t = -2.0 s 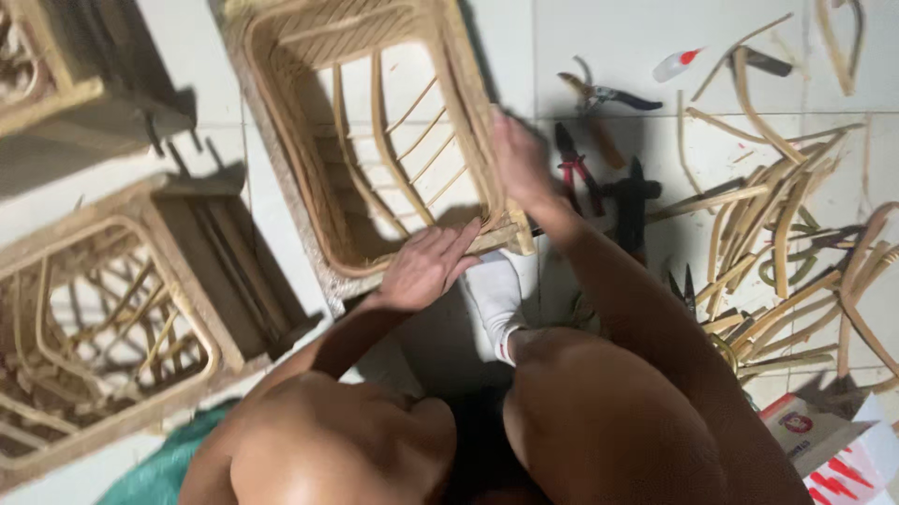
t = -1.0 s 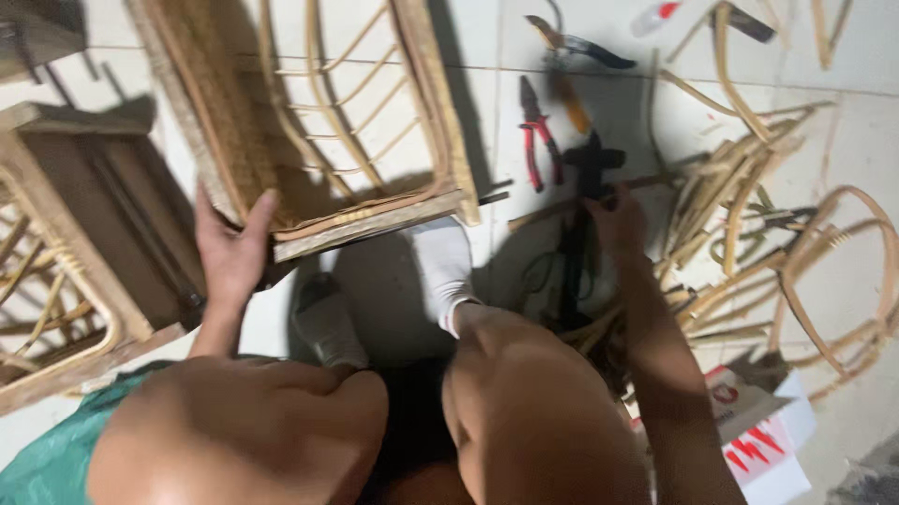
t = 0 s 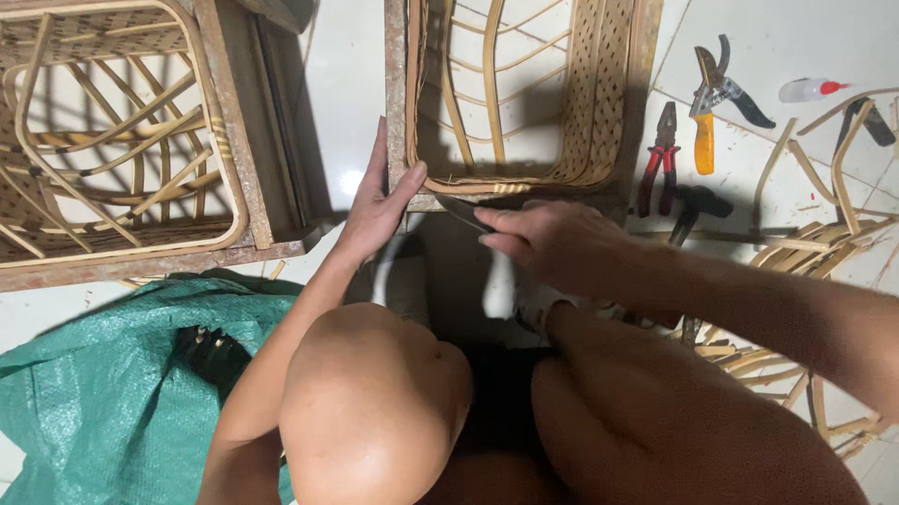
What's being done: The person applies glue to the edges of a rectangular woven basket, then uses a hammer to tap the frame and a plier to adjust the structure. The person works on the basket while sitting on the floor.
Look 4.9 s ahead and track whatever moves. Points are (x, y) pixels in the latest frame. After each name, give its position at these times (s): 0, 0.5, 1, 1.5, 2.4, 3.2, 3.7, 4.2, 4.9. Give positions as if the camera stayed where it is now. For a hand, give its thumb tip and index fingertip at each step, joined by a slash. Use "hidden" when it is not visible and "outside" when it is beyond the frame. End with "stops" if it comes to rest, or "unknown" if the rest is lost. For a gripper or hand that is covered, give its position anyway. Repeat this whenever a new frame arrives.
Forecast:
rectangular woven basket in wooden mold frame: (513, 77) (505, 85) (510, 83) (505, 74) (507, 38) (513, 105) (517, 92) (516, 71) (528, 65)
dark-bladed knife: (466, 215) (447, 209) (467, 218) hidden hidden hidden (470, 217) (460, 221) (618, 204)
left hand: (423, 170)/(384, 118) (421, 163)/(374, 113) (426, 167)/(377, 117) (433, 169)/(362, 120) (424, 174)/(403, 147) (390, 141)/(380, 117) (443, 133)/(394, 77) (439, 143)/(383, 80) (534, 189)/(539, 138)
right hand: (483, 246)/(472, 211) (445, 233)/(444, 207) (479, 257)/(468, 205) (500, 110)/(471, 71) (395, 157)/(386, 142) (608, 187)/(577, 130) (481, 247)/(470, 206) (455, 245)/(457, 205) unknown

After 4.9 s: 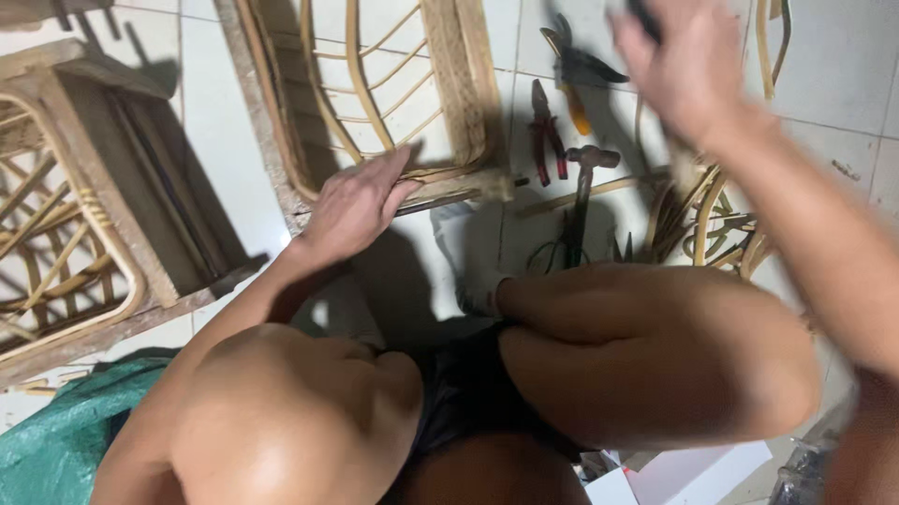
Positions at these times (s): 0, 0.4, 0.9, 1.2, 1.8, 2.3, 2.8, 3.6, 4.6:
rectangular woven basket in wooden mold frame: (368, 81) (376, 66) (365, 66) (362, 55) (361, 63) (362, 66) (352, 51) (370, 54) (364, 59)
dark-bladed knife: (507, 181) (566, 161) (558, 156) stops
left hand: (413, 187)/(404, 142) (415, 193)/(411, 165) (410, 200)/(409, 178) (418, 196)/(412, 175) (451, 206)/(451, 153) (446, 203)/(440, 165) (433, 197)/(429, 185) (457, 208)/(456, 159) (464, 191)/(454, 184)

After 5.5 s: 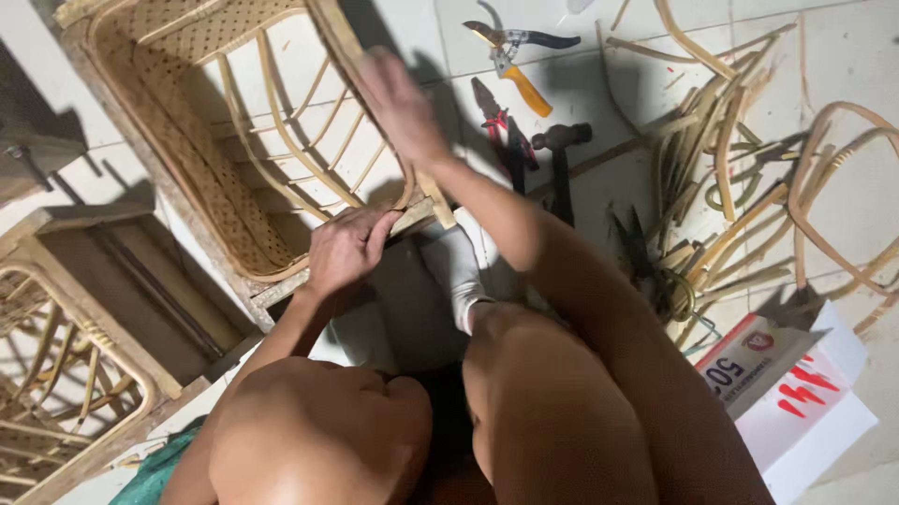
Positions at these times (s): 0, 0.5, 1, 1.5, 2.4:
rectangular woven basket in wooden mold frame: (260, 126) (228, 119) (255, 120) (262, 136) (231, 126)
dark-bladed knife: (518, 154) (518, 154) (518, 154) (518, 154) outside
left hand: (394, 221)/(386, 216) (348, 217)/(331, 186) (155, 152)/(121, 146) (175, 149)/(95, 145) outside
right hand: (367, 77)/(375, 46) (467, 134)/(473, 113) (526, 205)/(545, 193) (540, 209)/(553, 195) (451, 7)/(451, 7)

